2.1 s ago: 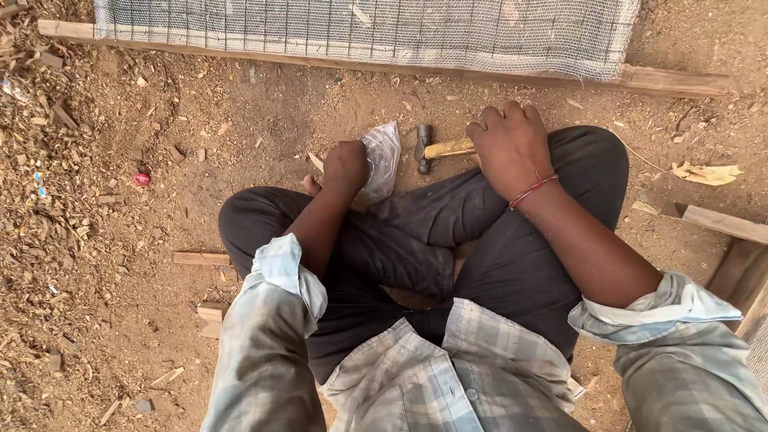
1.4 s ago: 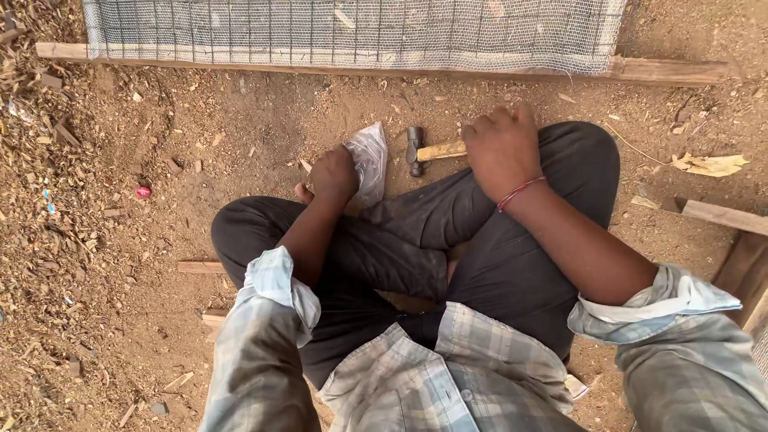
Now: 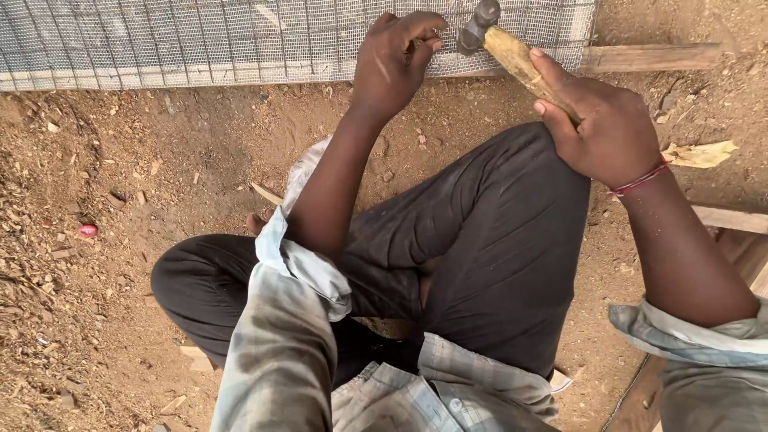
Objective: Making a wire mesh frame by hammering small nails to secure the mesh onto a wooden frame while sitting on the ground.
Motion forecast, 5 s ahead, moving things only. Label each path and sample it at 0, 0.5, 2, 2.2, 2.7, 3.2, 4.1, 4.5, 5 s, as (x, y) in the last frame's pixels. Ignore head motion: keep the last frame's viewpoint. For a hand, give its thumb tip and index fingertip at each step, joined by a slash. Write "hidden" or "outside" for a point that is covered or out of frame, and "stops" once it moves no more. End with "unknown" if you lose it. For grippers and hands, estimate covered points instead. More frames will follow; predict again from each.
ball-peen hammer with wooden handle: (512, 56) (511, 56) (513, 48) (546, 44) (580, 84) (569, 102) (568, 107) (567, 99) (539, 70)
left hand: (431, 32)/(439, 38) (401, 40)/(411, 38) (430, 68)/(438, 46) (427, 76)/(436, 52) (428, 80)/(435, 56) (430, 82)/(433, 60) (437, 58)/(442, 43) (442, 63)/(450, 54) (448, 60)/(446, 65)
right hand: (536, 108)/(536, 53) (534, 108)/(535, 54) (534, 98)/(543, 51) (547, 91)/(566, 44) (603, 134)/(617, 82) (584, 153)/(595, 115) (576, 164)/(600, 119) (577, 153)/(599, 104) (552, 112)/(561, 56)

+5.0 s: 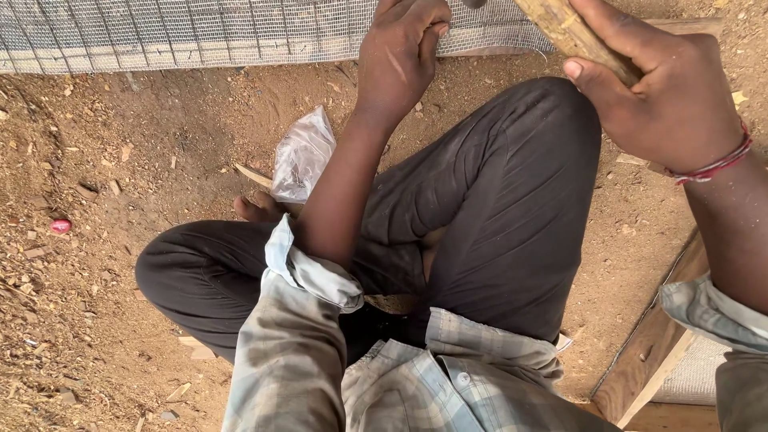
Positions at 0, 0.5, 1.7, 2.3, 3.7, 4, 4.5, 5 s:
ball-peen hammer with wooden handle: (552, 20) (550, 25) (529, 26) (558, 26) (521, 54) (558, 50) (621, 47) (679, 60)
left hand: (443, 17)/(442, 24) (440, 21)/(442, 17) (436, 27)/(434, 24) (415, 34)/(432, 19) (414, 64)/(426, 24) (416, 59)/(422, 31) (427, 65)/(428, 36) (421, 66)/(430, 34)
right hand: (568, 69)/(579, 1) (559, 68)/(569, 0) (554, 62)/(548, 3) (565, 58)/(560, 48) (542, 108)/(543, 31) (566, 94)/(563, 16) (572, 93)/(591, 7) (597, 112)/(623, 30)

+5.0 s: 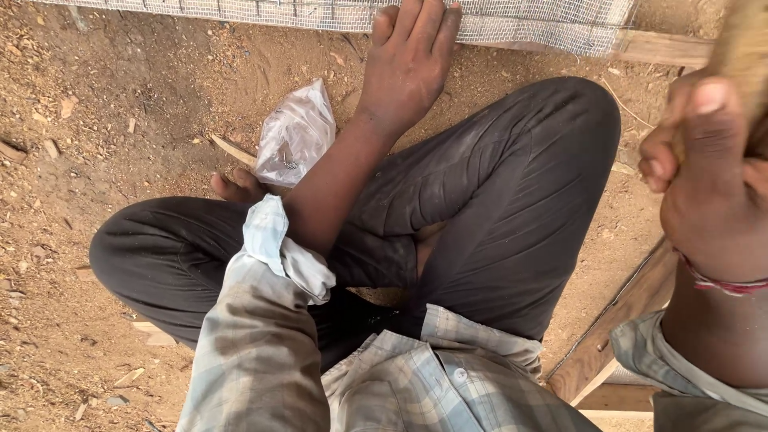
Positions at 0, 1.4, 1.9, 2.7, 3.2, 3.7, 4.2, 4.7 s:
ball-peen hammer with wooden handle: (740, 48) hidden hidden (709, 33) (603, 37) (607, 101) (589, 85) (592, 78)
left hand: (434, 37)/(449, 2) (456, 44)/(437, 17) (458, 50)/(441, 14) (459, 46)/(437, 25) (433, 53)/(425, 18) (381, 83)/(377, 67) (287, 144)/(289, 147) (288, 144)/(292, 143)

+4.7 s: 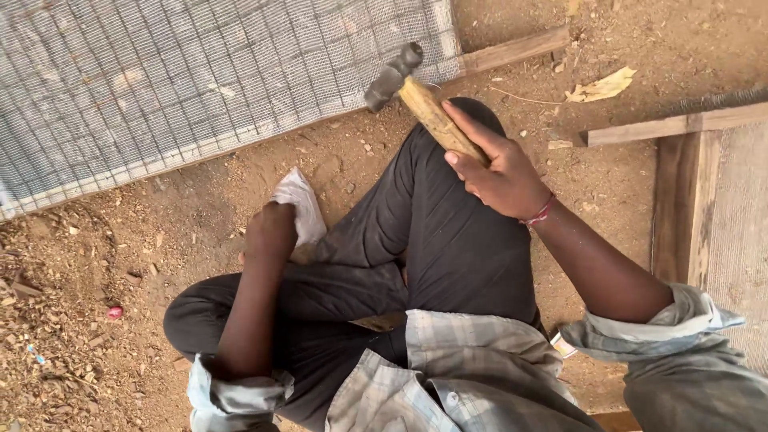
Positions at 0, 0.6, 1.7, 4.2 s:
ball-peen hammer with wooden handle: (426, 108) (526, 89) (478, 70) (524, 67)
left hand: (281, 220)/(285, 219) (408, 61)/(415, 58) (416, 70)/(397, 54) unknown
right hand: (445, 162)/(445, 105) (499, 122)/(529, 83) (480, 93)/(479, 33) (495, 96)/(483, 59)

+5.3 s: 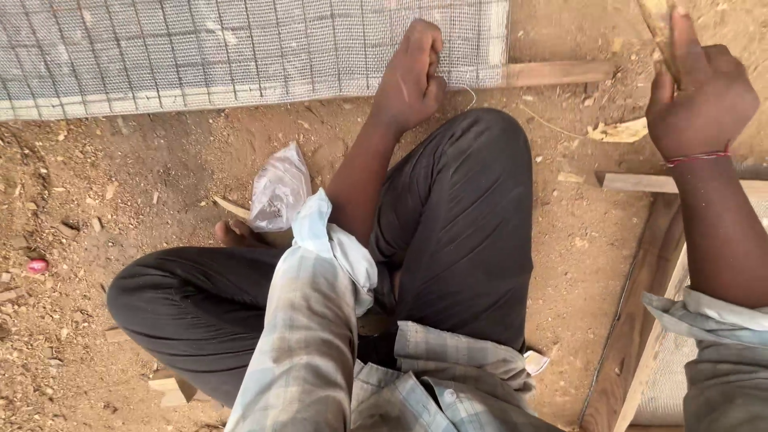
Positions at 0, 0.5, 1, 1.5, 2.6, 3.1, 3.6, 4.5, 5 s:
ball-peen hammer with wooden handle: (655, 19) (670, 45) stops
wooden frame with wire mesh: (252, 52) outside outside outside outside (480, 11) (439, 13) outside outside
left hand: (421, 77)/(433, 57) (430, 87)/(427, 60) (466, 266)/(436, 207) outside outside (327, 431)/(350, 383) (47, 396)/(87, 366) (328, 373)/(300, 329) unknown
right hand: (651, 84)/(665, 35) (570, 62)/(580, 29) (557, 183)/(583, 137) (439, 175)/(454, 47) outside unknown

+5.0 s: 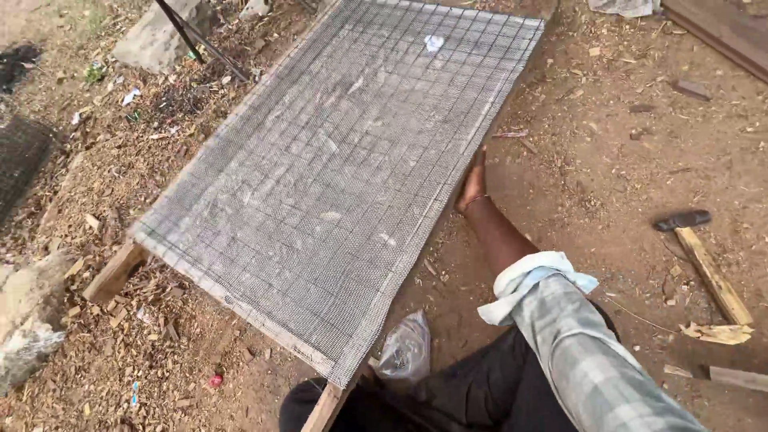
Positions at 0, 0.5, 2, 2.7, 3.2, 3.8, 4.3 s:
ball-peen hammer with wooden handle: (704, 262) (704, 262) (684, 230) (679, 330) (661, 325) (641, 323) (637, 328)
wooden frame with wire mesh: (348, 162) (394, 178) (391, 196) stops
small metal nail: hidden hidden hidden hidden hidden (473, 237) (536, 191)
right hand: (482, 142)/(456, 138) (485, 134)/(455, 148) (685, 265)/(719, 248) (703, 364)/(711, 342) (690, 356)/(700, 330) (663, 341)/(678, 331) (662, 344)/(668, 323)

